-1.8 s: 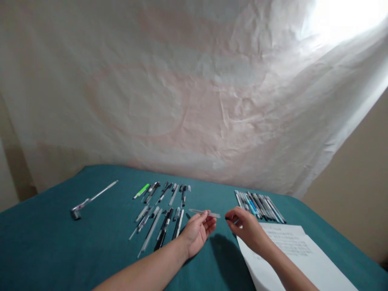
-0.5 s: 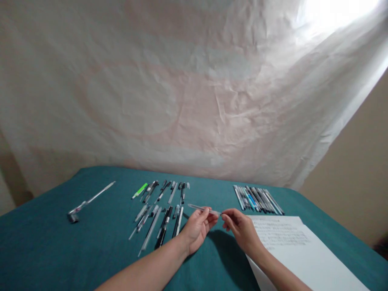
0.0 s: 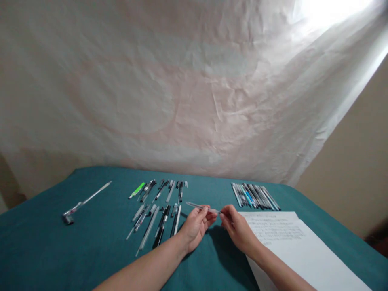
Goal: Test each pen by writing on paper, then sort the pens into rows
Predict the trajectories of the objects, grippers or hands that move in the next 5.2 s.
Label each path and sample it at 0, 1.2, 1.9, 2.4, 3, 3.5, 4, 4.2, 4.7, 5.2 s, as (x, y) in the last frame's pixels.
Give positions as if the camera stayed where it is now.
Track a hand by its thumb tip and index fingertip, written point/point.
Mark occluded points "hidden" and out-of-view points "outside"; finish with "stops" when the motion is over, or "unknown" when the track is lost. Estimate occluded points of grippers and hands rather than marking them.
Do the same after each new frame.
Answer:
clear pen: (203, 208) (204, 208) (204, 207) (203, 208) (205, 208) (206, 209) (205, 208) (207, 209) (237, 218) (303, 236)
left hand: (207, 208)/(208, 208) (207, 208)/(209, 209) (207, 208)/(208, 208) (207, 208)/(208, 209) (210, 209)/(210, 209) (211, 209)/(210, 210) (209, 208)/(209, 208) (210, 209)/(211, 209) (235, 233)/(242, 244) outside/(262, 260)
right hand: (222, 216)/(223, 217) (223, 215)/(223, 222) (222, 217)/(222, 218) (222, 218)/(221, 219) (223, 217)/(224, 225) (224, 213)/(223, 229) (223, 215)/(222, 228) (226, 211)/(223, 226) (234, 212)/(226, 204) (285, 233)/(281, 237)

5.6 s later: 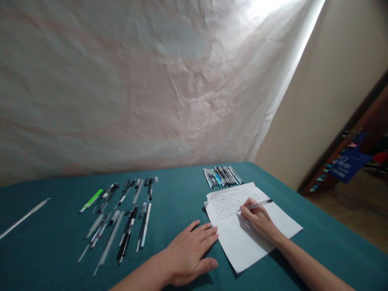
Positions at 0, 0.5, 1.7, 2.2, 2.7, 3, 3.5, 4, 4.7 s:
clear pen: (254, 206) (253, 207) (152, 182) (164, 181) (196, 213) (194, 217) (190, 232) (191, 231) (187, 237)
clear pen cap: (156, 179) (156, 179) (158, 181) (167, 182) (186, 204) (183, 206) (180, 206) (181, 208) (184, 211)
left hand: (216, 266)/(224, 237) (217, 266)/(225, 237) (173, 207)/(182, 215) (172, 204)/(182, 211) (182, 207)/(185, 204) (183, 208)/(183, 203) (174, 203)/(175, 203) (175, 204)/(177, 205) (177, 206)/(179, 207)
right hand: (243, 207)/(246, 213) (243, 209)/(245, 214) (155, 183)/(154, 179) (164, 186)/(165, 180) (191, 213)/(189, 207) (190, 215)/(188, 206) (190, 223)/(189, 225) (189, 220)/(189, 223) (187, 223)/(189, 229)

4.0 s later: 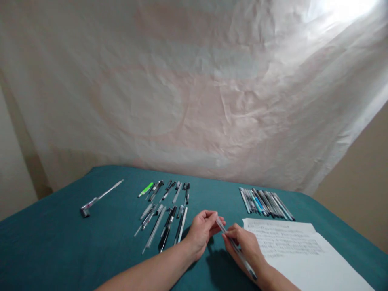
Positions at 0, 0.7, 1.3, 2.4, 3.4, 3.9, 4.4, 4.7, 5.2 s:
clear pen: (236, 248) (234, 253) (228, 246) (239, 198) (234, 200) stops
clear pen with black grip: (187, 194) (187, 194) (187, 194) (187, 194) (187, 194) (196, 194) (211, 201) (218, 209) (225, 210)
thin black ink refill: hidden hidden hidden hidden hidden hidden hidden (222, 193) (251, 180)
left hand: (216, 213)/(216, 216) (218, 216)/(218, 218) (216, 215)/(214, 214) (206, 210)/(204, 208) (198, 209)/(201, 219) (199, 211)/(202, 218) (212, 216)/(208, 209) (220, 223)/(217, 214) (222, 225)/(224, 216)
right hand: (227, 236)/(226, 239) (225, 238)/(226, 246) (221, 234)/(220, 237) (246, 200)/(246, 202) (186, 194)/(189, 190) (197, 200)/(196, 198) (209, 211)/(209, 212) (215, 204)/(217, 205) (247, 182)/(244, 183)

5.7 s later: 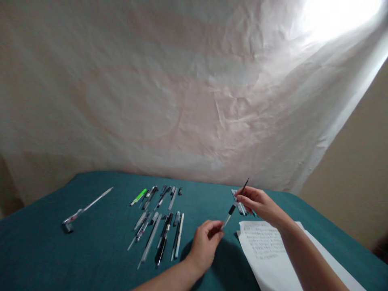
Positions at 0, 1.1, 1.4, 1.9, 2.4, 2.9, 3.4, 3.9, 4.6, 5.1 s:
clear pen with black grip: (227, 219) (206, 207) (209, 208) (226, 218) stops
small pen tip cone: (181, 193) (179, 196) (196, 195) (239, 193) (236, 198) (235, 202) stops
left hand: (223, 233)/(226, 226) (208, 223)/(207, 217) (212, 224)/(210, 215) (225, 233)/(227, 227) (227, 233)/(229, 227) (227, 234)/(229, 227) (225, 232)/(228, 226) (226, 232)/(229, 225) (227, 234)/(228, 225) (228, 234)/(228, 225)
right hand: (238, 197)/(235, 197) (181, 197)/(182, 198) (196, 205)/(194, 205) (244, 195)/(238, 192) (241, 196)/(234, 195) (237, 202)/(232, 202) stops

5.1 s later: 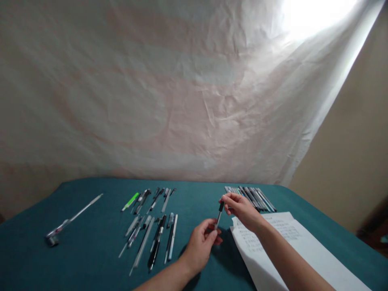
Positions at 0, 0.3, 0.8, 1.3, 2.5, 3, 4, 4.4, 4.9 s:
clear pen with black grip: (218, 217) (218, 217) (219, 216) (233, 217) (298, 242) stops
left hand: (219, 232)/(219, 223) (220, 233)/(219, 223) (221, 233)/(220, 222) (233, 248)/(236, 231) unknown
right hand: (225, 198)/(221, 202) (223, 199)/(220, 203) (223, 197)/(221, 202) (238, 209)/(232, 202) (281, 239)/(284, 246) stops

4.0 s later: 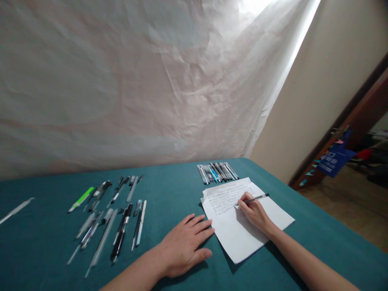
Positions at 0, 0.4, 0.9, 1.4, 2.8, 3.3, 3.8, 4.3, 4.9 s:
clear pen with black grip: (252, 200) (252, 201) (253, 200) (252, 200) (184, 211) (184, 216) (184, 222) (183, 220) (184, 224)
pen cap with black clip: (141, 178) (141, 178) (141, 178) (141, 178) hidden hidden (161, 192) (165, 197) (169, 203)
right hand: (241, 201)/(242, 206) (241, 202)/(242, 206) (241, 202)/(243, 206) (241, 201)/(242, 206) (177, 209)/(173, 207) (177, 214)/(174, 214) (182, 225)/(173, 216) (182, 223)/(174, 216) (182, 225)/(170, 223)

